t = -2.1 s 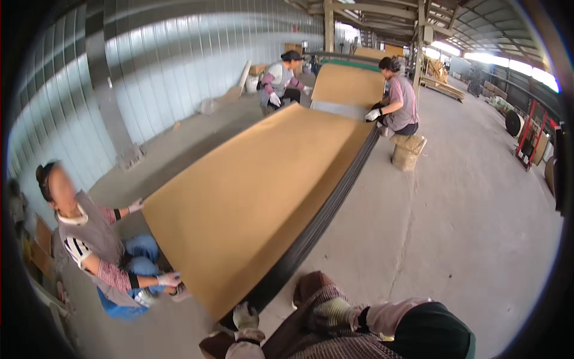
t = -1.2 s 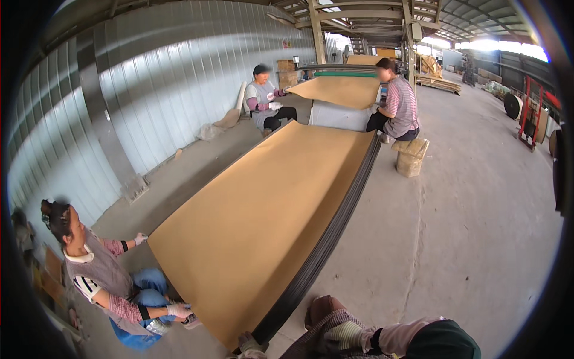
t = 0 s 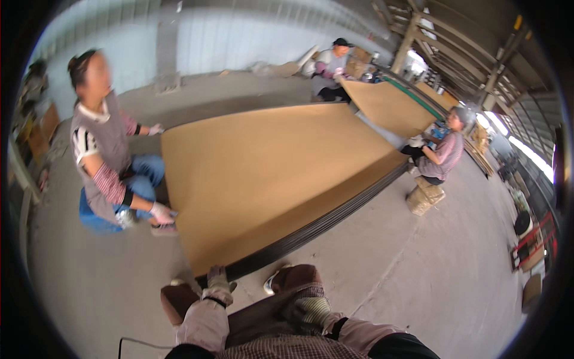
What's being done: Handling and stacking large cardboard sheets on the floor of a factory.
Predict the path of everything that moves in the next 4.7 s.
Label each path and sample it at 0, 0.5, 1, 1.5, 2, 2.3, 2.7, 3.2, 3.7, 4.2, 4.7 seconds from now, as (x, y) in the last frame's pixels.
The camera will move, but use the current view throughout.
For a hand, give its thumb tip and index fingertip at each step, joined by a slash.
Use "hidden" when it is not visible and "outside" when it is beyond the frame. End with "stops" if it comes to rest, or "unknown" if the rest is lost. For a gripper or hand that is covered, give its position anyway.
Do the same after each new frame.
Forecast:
large brown cardboard sheet: (390, 108) (390, 108) (390, 108) (390, 108) (390, 108) (390, 108) (390, 108) (390, 108) (267, 180) stops

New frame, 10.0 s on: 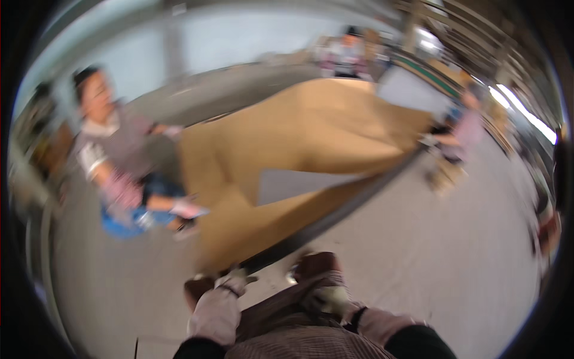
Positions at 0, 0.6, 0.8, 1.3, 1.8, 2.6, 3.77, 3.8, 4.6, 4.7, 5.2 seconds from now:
large brown cardboard sheet: (314, 135) (285, 157) (282, 157) (301, 162) stops
left hand: (241, 284)/(252, 279) (255, 270)/(244, 265) (247, 260)/(238, 253) (247, 256)/(234, 242) (251, 278)/(234, 255) (251, 276)/(241, 257) (256, 279)/(241, 259) (256, 279)/(240, 258) (255, 279)/(242, 260) (253, 280)/(243, 262) (258, 277)/(242, 259)

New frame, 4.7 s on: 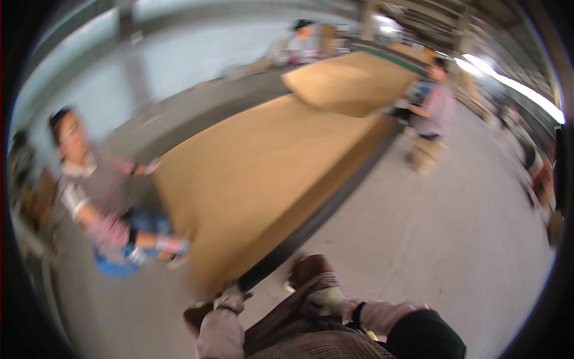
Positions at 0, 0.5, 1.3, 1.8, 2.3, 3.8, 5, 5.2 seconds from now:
large brown cardboard sheet: (352, 83) (352, 83) (352, 83) (352, 83) (352, 83) (266, 167) (270, 178) (270, 178)
left hand: (251, 295)/(238, 280) (255, 292)/(237, 277) (254, 293)/(238, 274) (251, 296)/(234, 278) (251, 295)/(234, 277) (246, 284)/(234, 269) (246, 286)/(232, 267) (249, 292)/(235, 269)

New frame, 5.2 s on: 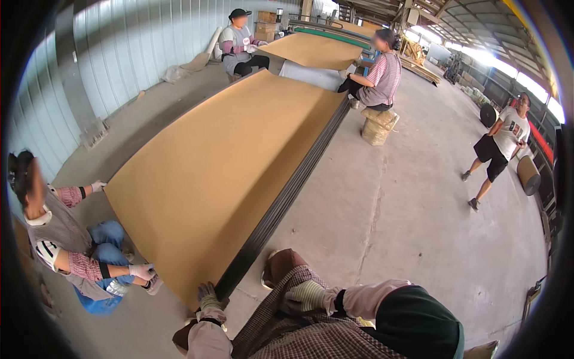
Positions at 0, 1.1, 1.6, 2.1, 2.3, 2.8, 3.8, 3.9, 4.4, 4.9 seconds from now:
large brown cardboard sheet: (312, 50) (312, 50) (312, 50) (312, 50) (312, 50) (312, 50) (312, 50) (312, 50) (214, 182) (214, 176)
left hand: (229, 301)/(208, 282) (234, 301)/(211, 284) (234, 300)/(212, 284) (232, 297)/(212, 283) (233, 298)/(211, 283) (232, 298)/(212, 283) (196, 274)/(202, 275) (193, 273)/(204, 273) (192, 299)/(194, 306) (181, 302)/(184, 308)

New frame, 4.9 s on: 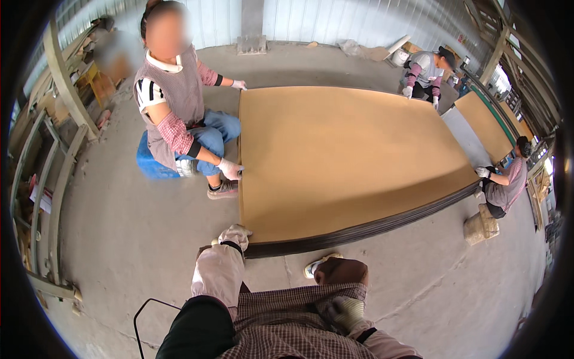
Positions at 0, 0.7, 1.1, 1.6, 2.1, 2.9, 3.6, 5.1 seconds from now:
left hand: (240, 228)/(236, 233) (268, 229)/(258, 211) (277, 256)/(276, 230) unknown

